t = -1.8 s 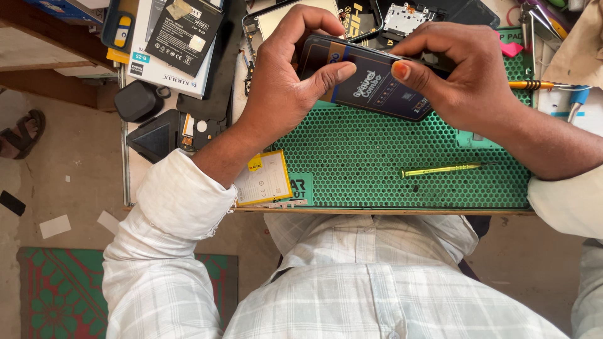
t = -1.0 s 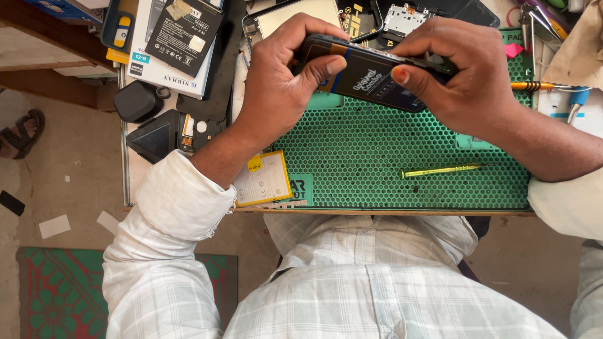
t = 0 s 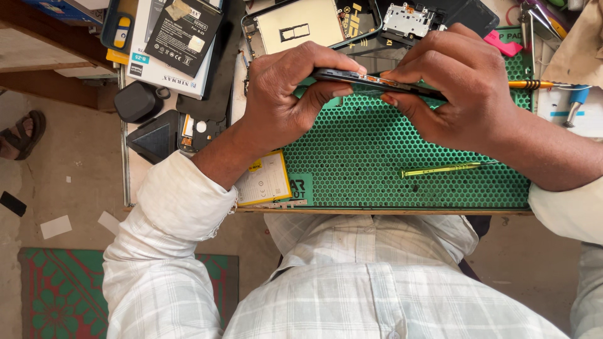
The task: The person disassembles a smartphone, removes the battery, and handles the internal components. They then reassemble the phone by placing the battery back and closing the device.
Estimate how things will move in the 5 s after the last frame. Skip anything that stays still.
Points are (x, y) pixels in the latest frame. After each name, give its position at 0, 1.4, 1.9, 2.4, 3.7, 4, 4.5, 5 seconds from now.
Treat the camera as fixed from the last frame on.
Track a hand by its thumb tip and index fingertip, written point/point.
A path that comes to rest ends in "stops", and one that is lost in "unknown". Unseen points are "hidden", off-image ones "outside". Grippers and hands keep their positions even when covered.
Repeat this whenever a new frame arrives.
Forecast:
left hand: (351, 86)/(353, 68) (354, 92)/(361, 70) (356, 98)/(359, 77) (360, 101)/(360, 77) (359, 104)/(359, 82) (358, 105)/(358, 82) (357, 97)/(354, 76) (358, 92)/(355, 71)

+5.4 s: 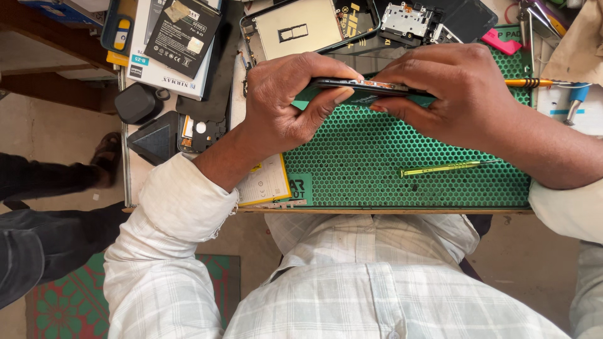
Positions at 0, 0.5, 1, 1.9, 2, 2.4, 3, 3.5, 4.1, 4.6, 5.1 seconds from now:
smartphone with exposed battery and printed screen film: (376, 90) (376, 89) (367, 71) (369, 46) (370, 48) (367, 50) (368, 95) (372, 131) (374, 138) stops
left hand: (351, 96)/(348, 74) (352, 89)/(349, 72) (329, 47)/(324, 44) (298, 37)/(297, 16) (302, 42)/(299, 21) (302, 40)/(306, 18) (316, 72)/(323, 52) (327, 99)/(339, 79) (332, 102)/(338, 90) stops
right hand: (378, 112)/(378, 82) (381, 112)/(378, 81) (389, 93)/(389, 47) (417, 66)/(442, 32) (418, 69)/(444, 37) (414, 77)/(435, 51) (400, 131)/(422, 116) (396, 169)/(410, 152) (400, 176)/(413, 164) stops

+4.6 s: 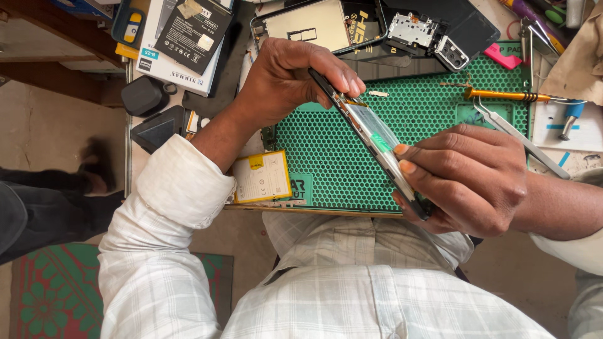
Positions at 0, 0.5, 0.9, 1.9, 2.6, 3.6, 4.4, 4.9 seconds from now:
smartphone with exposed battery and printed screen film: (371, 138) (371, 139) (372, 132) (379, 67) (385, 73) (400, 57) (392, 65) (391, 92)
left hand: (330, 101)/(338, 89) (329, 102)/(339, 89) (331, 100)/(340, 85) (334, 40)/(332, 34) (342, 55)/(338, 36) (349, 67)/(345, 27) (347, 56)/(342, 18) (360, 91)/(355, 54)
right hand: (394, 176)/(409, 164) (394, 176)/(409, 164) (401, 169)/(417, 159) (467, 35)/(430, 50) (414, 84)/(435, 62) (432, 65)/(460, 42) (429, 58)/(432, 39) (414, 86)/(408, 64)

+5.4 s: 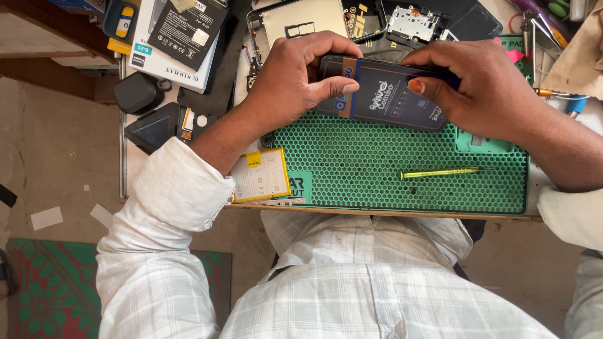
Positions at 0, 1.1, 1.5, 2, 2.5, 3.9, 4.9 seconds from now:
smartphone with exposed battery and printed screen film: (387, 94) (375, 65) (362, 84) (346, 85) (344, 85) (340, 83) (363, 70)
left hand: (358, 88)/(356, 55) (332, 27)/(339, 19) (333, 30)/(332, 6) (329, 27)/(342, 21) (328, 29)/(340, 20) (324, 36)/(339, 22) (334, 38)/(349, 1)
right hand: (409, 87)/(406, 63) (385, 115)/(375, 90) (392, 101)/(389, 86) (362, 45)/(347, 40) (367, 43)/(341, 41) (367, 34)/(344, 30) (388, 9)/outside

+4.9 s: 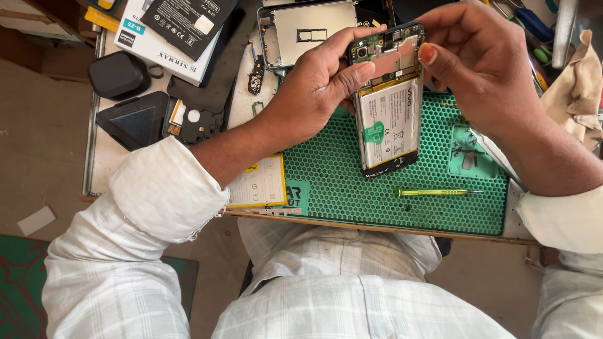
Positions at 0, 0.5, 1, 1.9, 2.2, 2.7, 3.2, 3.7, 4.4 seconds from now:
left hand: (371, 69)/(384, 33) (366, 69)/(382, 32) (367, 64)/(385, 23) (364, 64)/(385, 26) (367, 70)/(384, 27) (365, 69)/(385, 23) (364, 62)/(382, 34) (365, 59)/(382, 27) (358, 55)/(378, 19)
right hand: (423, 49)/(423, 27) (424, 59)/(434, 21) (423, 68)/(428, 21) (434, 61)/(437, 28) (445, 43)/(437, 18) (438, 48)/(428, 39) (438, 39)/(427, 31) (411, 70)/(414, 25) (403, 64)/(408, 18)

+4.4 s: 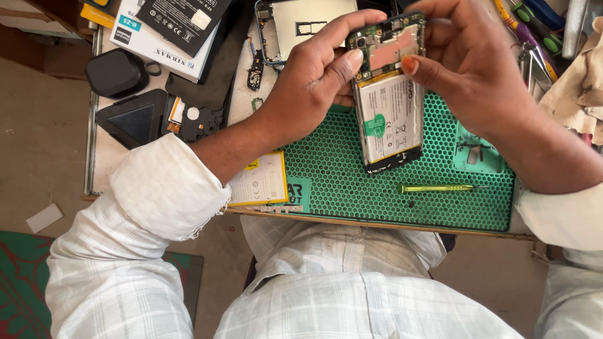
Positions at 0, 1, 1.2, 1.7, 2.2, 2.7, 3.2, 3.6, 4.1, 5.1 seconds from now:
smartphone with exposed battery and printed screen film: (389, 95) (410, 103) (414, 118) (412, 119) (414, 99) (404, 94) stops
left hand: (359, 55)/(379, 18) (379, 119)/(388, 30) (389, 128)/(400, 97) (385, 132)/(388, 104) (388, 93)/(371, 76) (381, 82)/(361, 68) (382, 79)/(361, 68) stops
right hand: (405, 64)/(410, 16) (419, 147)/(401, 79) (417, 152)/(397, 85) (423, 160)/(418, 100) (419, 121)/(429, 88) (422, 92)/(434, 89) (413, 92)/(429, 84) (409, 93)/(427, 83) stops

